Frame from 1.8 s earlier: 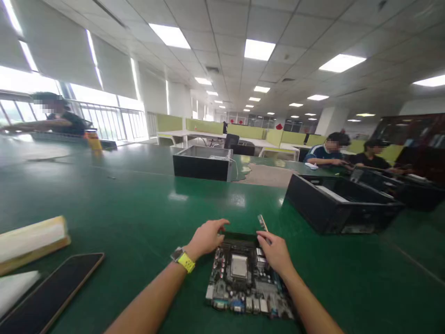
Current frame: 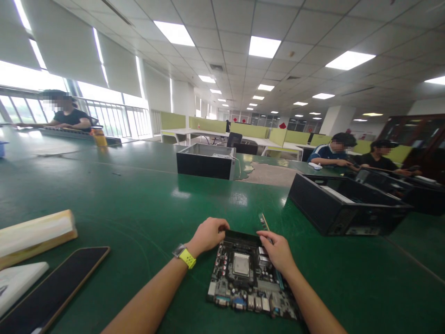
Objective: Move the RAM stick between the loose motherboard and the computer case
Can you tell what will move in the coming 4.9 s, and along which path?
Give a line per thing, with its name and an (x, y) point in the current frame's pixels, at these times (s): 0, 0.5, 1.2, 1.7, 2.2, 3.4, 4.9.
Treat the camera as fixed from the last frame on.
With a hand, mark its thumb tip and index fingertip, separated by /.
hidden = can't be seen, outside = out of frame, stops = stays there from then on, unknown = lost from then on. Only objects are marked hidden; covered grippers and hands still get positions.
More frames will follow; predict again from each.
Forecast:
loose motherboard: (249, 276) (248, 275) (249, 276) (251, 271) (195, 213) (180, 209) (180, 209)
open black computer case with blue fan: (346, 205) (346, 205) (346, 205) (348, 205) (348, 207) (261, 271) (261, 271)
green RAM stick: (243, 237) (242, 235) (182, 195) stops
green RAM stick: (266, 224) (268, 223) (272, 221) hidden hidden hidden (302, 224)
left hand: (223, 233)/(228, 233) (222, 233)/(228, 233) (238, 238)/(239, 229) (275, 313)/(275, 293) (208, 225)/(211, 212) (244, 245)/(244, 241) unknown
right hand: (263, 236)/(257, 234) (264, 237)/(259, 231) (266, 232)/(263, 227) (310, 195)/(326, 190) (326, 194)/(340, 197) (272, 222)/(279, 228) (274, 243)/(270, 238)

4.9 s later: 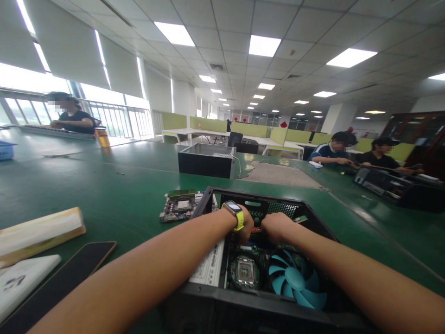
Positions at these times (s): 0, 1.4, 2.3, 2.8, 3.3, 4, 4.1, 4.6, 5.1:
loose motherboard: (182, 206) (182, 206) (181, 206) (183, 204) (190, 203) (198, 206) (201, 208) (246, 234) (245, 236)
open black computer case with blue fan: (259, 263) (259, 263) (259, 263) (262, 260) (276, 250) (322, 201) stops
green RAM stick: (299, 220) (299, 220) (313, 234) hidden hidden hidden hidden (287, 235) (282, 249)
right hand: (272, 238)/(268, 234) (273, 240)/(269, 233) (298, 196)/(256, 179) (280, 330)/outside (174, 326)/(183, 327) (307, 227)/(311, 234) (317, 224)/(321, 234) (291, 205)/(296, 217) (296, 221)/(302, 234)

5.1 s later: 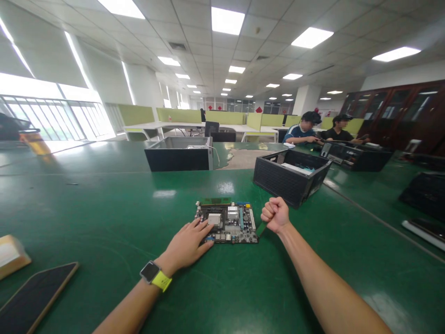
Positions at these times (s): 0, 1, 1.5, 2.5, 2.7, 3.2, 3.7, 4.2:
loose motherboard: (226, 224) (233, 244) (230, 242) (184, 212) (150, 203) (141, 207) stops
open black computer case with blue fan: (291, 177) (291, 177) (291, 177) (288, 177) (288, 176) (275, 220) (240, 237) (240, 237)
green RAM stick: (217, 200) (227, 213) (223, 214) (135, 193) stops
green RAM stick: (262, 227) hidden hidden hidden hidden (295, 230) hidden hidden
left hand: (213, 242)/(215, 224) (216, 222)/(218, 215) (209, 216)/(212, 215) (203, 228)/(207, 216) (171, 214)/(174, 201) (250, 191)/(253, 198) (229, 217)/(226, 215) (228, 230)/(225, 224)
right hand: (272, 200)/(279, 210) (239, 210)/(238, 207) (238, 212)/(236, 211) unknown

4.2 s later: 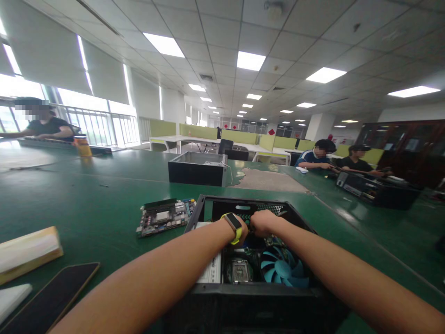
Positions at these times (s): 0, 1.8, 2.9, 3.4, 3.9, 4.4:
loose motherboard: (165, 217) hidden (241, 277) (241, 277) (242, 277) (244, 274)
open black computer case with blue fan: (252, 263) (316, 208) (319, 204) stops
green RAM stick: (160, 203) (160, 203) (235, 242) stops
right hand: (259, 234)/(257, 232) (285, 213)/(280, 212) (254, 242)/(249, 241) (254, 243)/(250, 241) (253, 242)/(251, 238) (272, 220)/(271, 223)

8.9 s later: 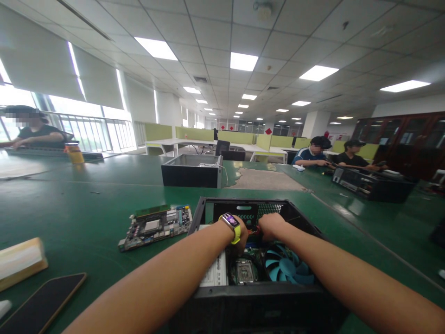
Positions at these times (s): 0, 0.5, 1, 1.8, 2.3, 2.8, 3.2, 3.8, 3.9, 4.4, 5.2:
loose motherboard: (157, 227) (157, 227) (157, 226) (157, 225) (175, 234) (237, 283) (238, 286) stops
open black computer case with blue fan: (256, 264) (256, 264) (256, 264) (306, 222) (323, 206) stops
green RAM stick: (152, 212) (152, 212) (152, 212) (152, 212) (152, 212) (211, 242) (221, 238) (226, 231) (223, 237) (225, 241) (226, 245)
left hand: (239, 261)/(235, 252) (218, 174)/(219, 175) unknown
right hand: (266, 241)/(264, 231) (286, 169)/(266, 168) unknown

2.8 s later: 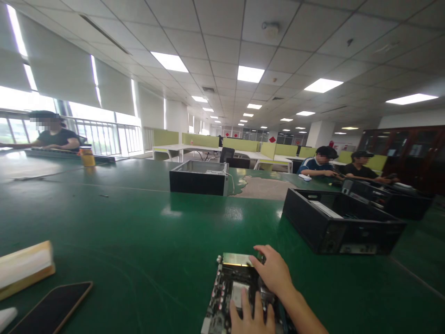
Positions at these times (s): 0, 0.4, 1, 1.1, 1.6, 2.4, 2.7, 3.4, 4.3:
loose motherboard: (247, 302) (250, 305) (250, 307) (250, 307) (250, 307) (250, 307) (250, 307) (250, 307) (248, 292)
green RAM stick: (238, 260) (248, 255) (248, 247) (246, 252) (249, 258) (248, 262) (247, 261) stops
left hand: (279, 331)/(272, 306) (240, 257)/(239, 252) (229, 248)/(230, 250) (227, 251)/(228, 252) (228, 256)/(230, 258) (222, 263)/(228, 261) (222, 264)/(229, 260) (240, 261)/(241, 254) outside/(281, 321)
right hand: (254, 255)/(254, 250) (255, 258)/(256, 256) (259, 255)/(261, 245) (259, 256)/(258, 252) (266, 257)/(261, 260) (263, 261)/(259, 265) (263, 263)/(259, 263) (266, 255)/(262, 256) (276, 245)/(281, 262)

